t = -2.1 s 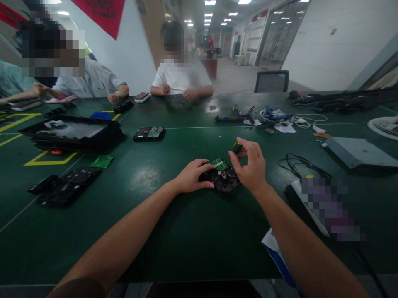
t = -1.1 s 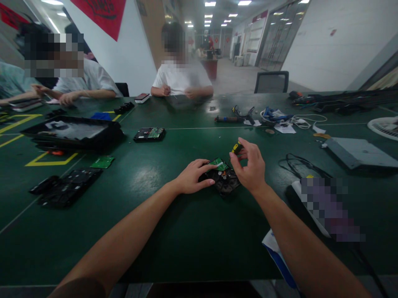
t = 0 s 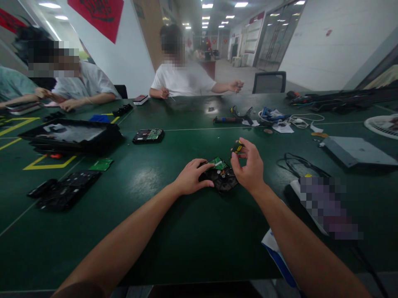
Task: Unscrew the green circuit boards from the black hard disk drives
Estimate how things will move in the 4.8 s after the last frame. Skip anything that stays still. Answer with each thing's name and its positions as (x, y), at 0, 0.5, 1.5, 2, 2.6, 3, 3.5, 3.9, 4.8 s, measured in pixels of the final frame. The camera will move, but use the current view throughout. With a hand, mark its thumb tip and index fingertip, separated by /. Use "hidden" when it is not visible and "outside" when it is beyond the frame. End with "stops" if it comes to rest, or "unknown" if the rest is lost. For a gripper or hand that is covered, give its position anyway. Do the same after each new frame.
left hand: (214, 185)/(215, 164) (209, 172)/(210, 159) (201, 166)/(206, 161) (201, 166)/(207, 163) stops

